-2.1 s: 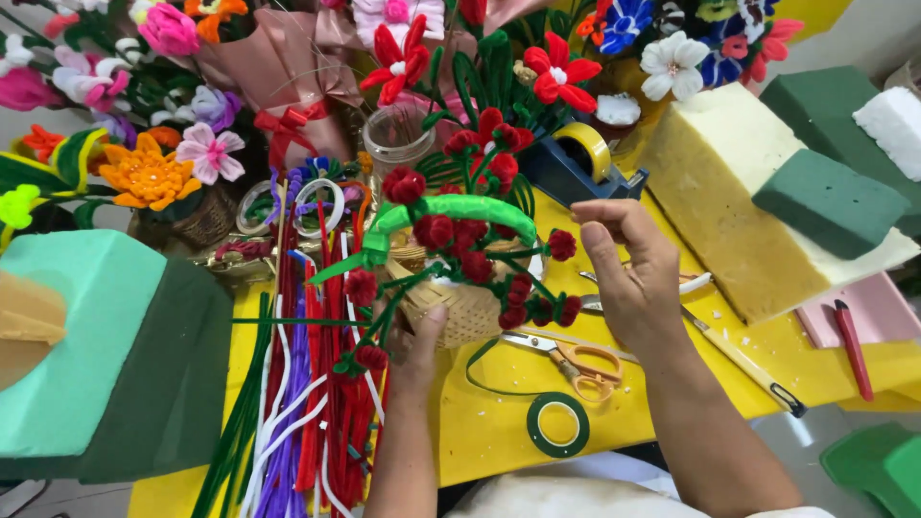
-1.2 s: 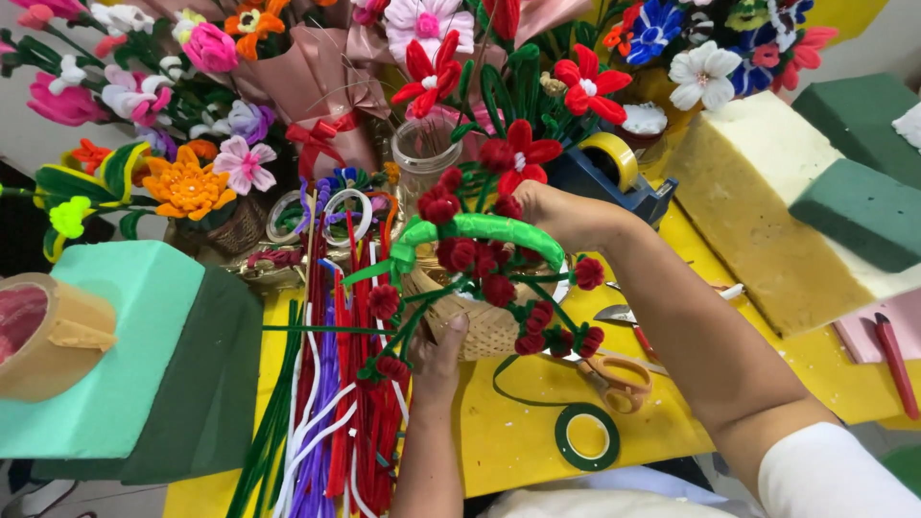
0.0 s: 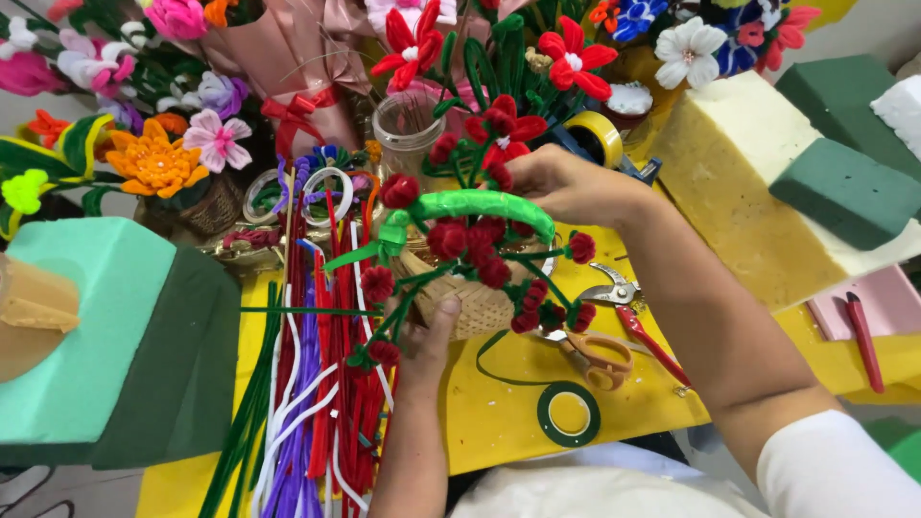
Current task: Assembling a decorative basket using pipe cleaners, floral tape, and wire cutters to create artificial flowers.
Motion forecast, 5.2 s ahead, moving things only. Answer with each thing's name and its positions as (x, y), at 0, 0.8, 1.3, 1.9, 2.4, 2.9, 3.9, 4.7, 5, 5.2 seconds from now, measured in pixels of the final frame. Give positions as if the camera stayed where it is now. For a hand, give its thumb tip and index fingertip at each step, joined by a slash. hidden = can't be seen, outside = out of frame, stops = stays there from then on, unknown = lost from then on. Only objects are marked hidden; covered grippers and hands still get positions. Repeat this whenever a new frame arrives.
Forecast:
dark red pipe-cleaner flower sprig: (469, 248) (466, 241) (462, 241) (454, 252) (466, 243) (479, 239) (461, 226) (516, 270) (529, 263) (532, 278)
left hand: (462, 295)/(409, 263) (481, 284)/(406, 256) (481, 288)/(402, 259) (457, 304)/(415, 279) (466, 299)/(403, 253) (476, 305)/(406, 261) (483, 243)/(421, 233) (461, 261)/(417, 241) (402, 277)/(401, 268) (385, 279)/(393, 276)
right hand: (501, 217)/(489, 208) (484, 292)/(497, 294) (482, 295)/(488, 288) (569, 268)/(579, 236) (506, 298)/(508, 276) (496, 273)/(510, 279) (505, 269)/(504, 232) (513, 315)/(519, 275) (491, 283)/(507, 268) (497, 280)/(507, 275)

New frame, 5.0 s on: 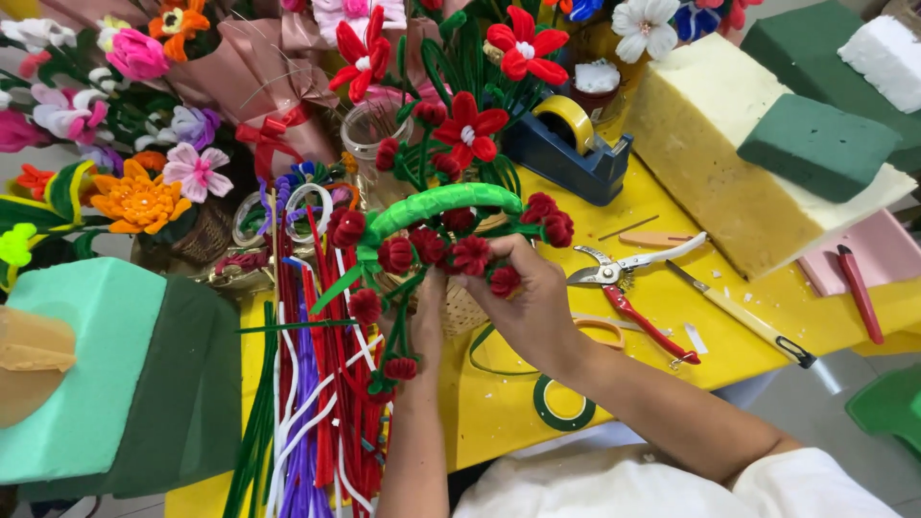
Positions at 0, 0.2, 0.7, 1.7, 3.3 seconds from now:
dark red pipe-cleaner flower sprig: (497, 256) (499, 271) (491, 279) (501, 278) (605, 331)
left hand: (385, 282)/(386, 274) (372, 285)/(381, 282) (399, 280)/(398, 256) (432, 268)/(420, 251) (405, 266)/(384, 265)
right hand: (462, 280)/(475, 263) (466, 277)/(473, 271) (471, 277)/(465, 284) (477, 286)/(473, 271) (602, 380)/(589, 351)

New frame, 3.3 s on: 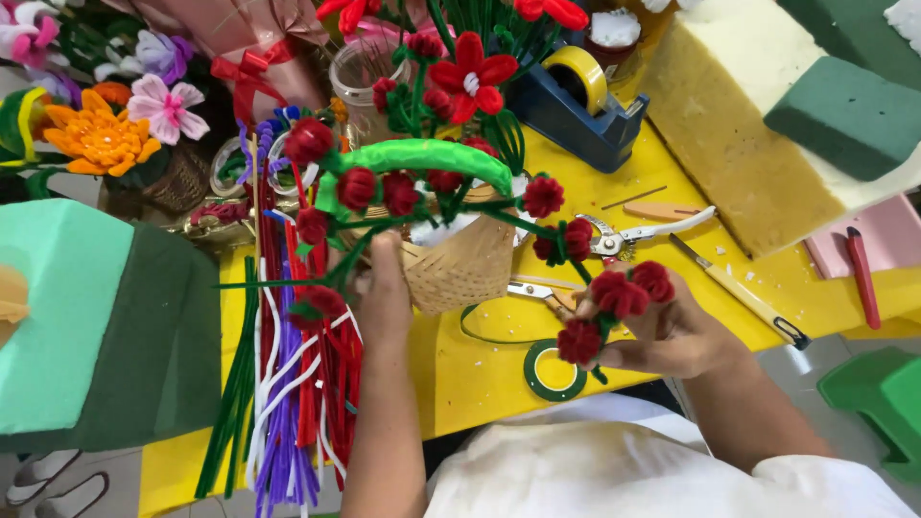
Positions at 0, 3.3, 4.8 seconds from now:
woven basket with green handle and red flowers: (443, 248) (478, 308) (490, 312)
dark red pipe-cleaner flower sprig: (610, 308) (645, 279) (485, 233)
left hand: (395, 226)/(373, 224) (462, 319)/(447, 310) (466, 291)/(441, 281)
right hand: (602, 359)/(592, 328) (596, 328)/(608, 286) (502, 295)/(456, 241)

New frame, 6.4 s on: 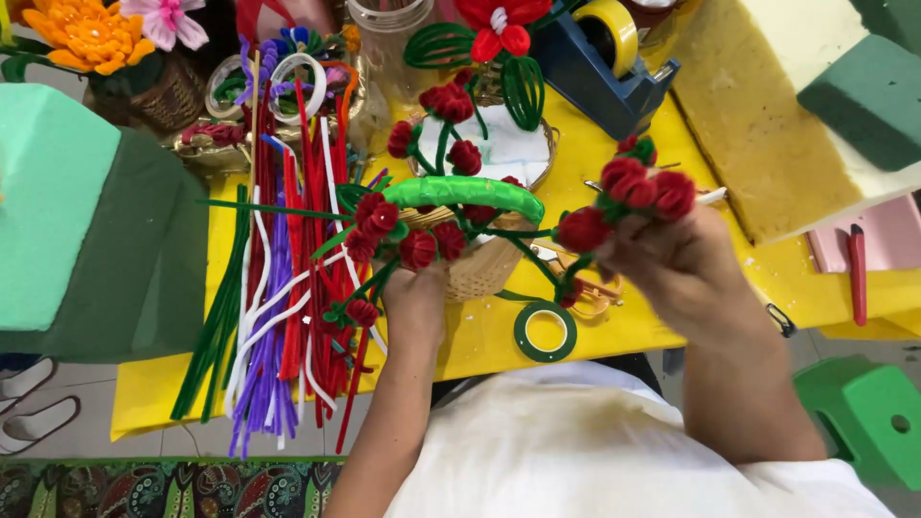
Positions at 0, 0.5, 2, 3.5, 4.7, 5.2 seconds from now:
woven basket with green handle and red flowers: (463, 248) (463, 246) (466, 238) (483, 236) (479, 237) (473, 235)
dark red pipe-cleaner flower sprig: (625, 201) (531, 237) (515, 253) (540, 244) (548, 233) (535, 249)
left hand: (446, 253)/(428, 237) (454, 264)/(422, 248) (456, 258)/(435, 251) (487, 257)/(480, 260) (489, 270)/(467, 261) (485, 280)/(473, 275)
right hand: (601, 240)/(605, 244) (501, 252)/(500, 232) (477, 254)/(479, 238) (514, 265)/(509, 227) (525, 253)/(525, 221) (507, 261)/(505, 237)

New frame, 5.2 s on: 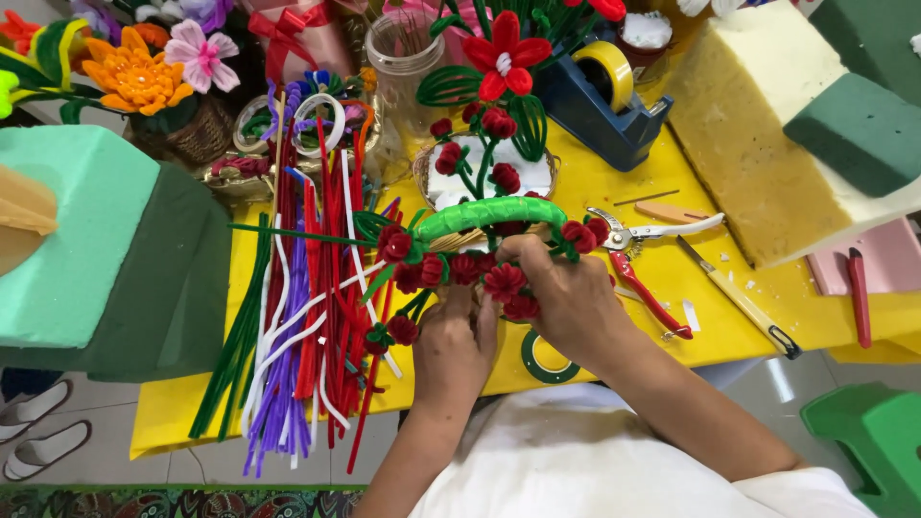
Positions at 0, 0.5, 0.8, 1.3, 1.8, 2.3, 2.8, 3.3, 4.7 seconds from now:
woven basket with green handle and red flowers: (478, 256) (476, 257) (478, 253) (475, 255) (479, 262) (484, 265) (393, 201) (468, 139) (440, 143)
dark red pipe-cleaner flower sprig: (535, 268) (512, 269) (509, 263) (499, 268) (648, 206) (654, 231) (637, 253) (611, 263) (478, 124)
left hand: (489, 298)/(478, 294) (480, 301)/(475, 306) (484, 302)/(474, 295) (488, 304)/(477, 305) (485, 327)/(461, 316) (513, 310)/(455, 262) (433, 256)/(359, 201) (478, 183)/(424, 127) (466, 173)/(413, 126)
right hand: (510, 279)/(507, 256) (508, 274)/(496, 259) (515, 266)/(494, 255) (503, 273)/(488, 261) (591, 248)/(614, 204) (612, 248)/(626, 227) (594, 270)/(609, 256) (568, 284)/(572, 295) (496, 157)/(472, 127)

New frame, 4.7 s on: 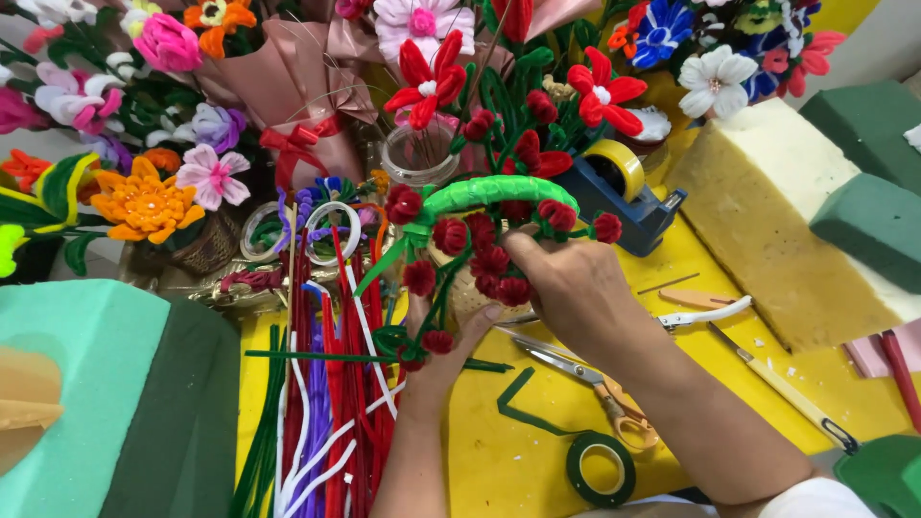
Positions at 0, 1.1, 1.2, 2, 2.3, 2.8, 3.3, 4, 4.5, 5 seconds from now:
dark red pipe-cleaner flower sprig: (518, 250) (529, 228) (528, 228) (523, 230) (521, 232) (517, 237) (518, 236) (509, 250) (514, 278) (504, 263)
left hand: (512, 302)/(449, 253) (514, 308)/(441, 253) (513, 312)/(441, 257) (515, 308)/(437, 254) (509, 314)/(439, 260) (506, 316)/(435, 259) (509, 317)/(432, 261) (515, 314)/(435, 251) (522, 310)/(444, 249) (501, 311)/(433, 250)
right hand: (537, 279)/(514, 256) (531, 256)/(510, 223) (528, 257)/(509, 229) (537, 270)/(517, 237) (539, 266)/(512, 233) (536, 275)/(515, 244) (537, 269)/(513, 232) (530, 267)/(510, 241) (500, 290)/(506, 275) (585, 281)/(580, 264)

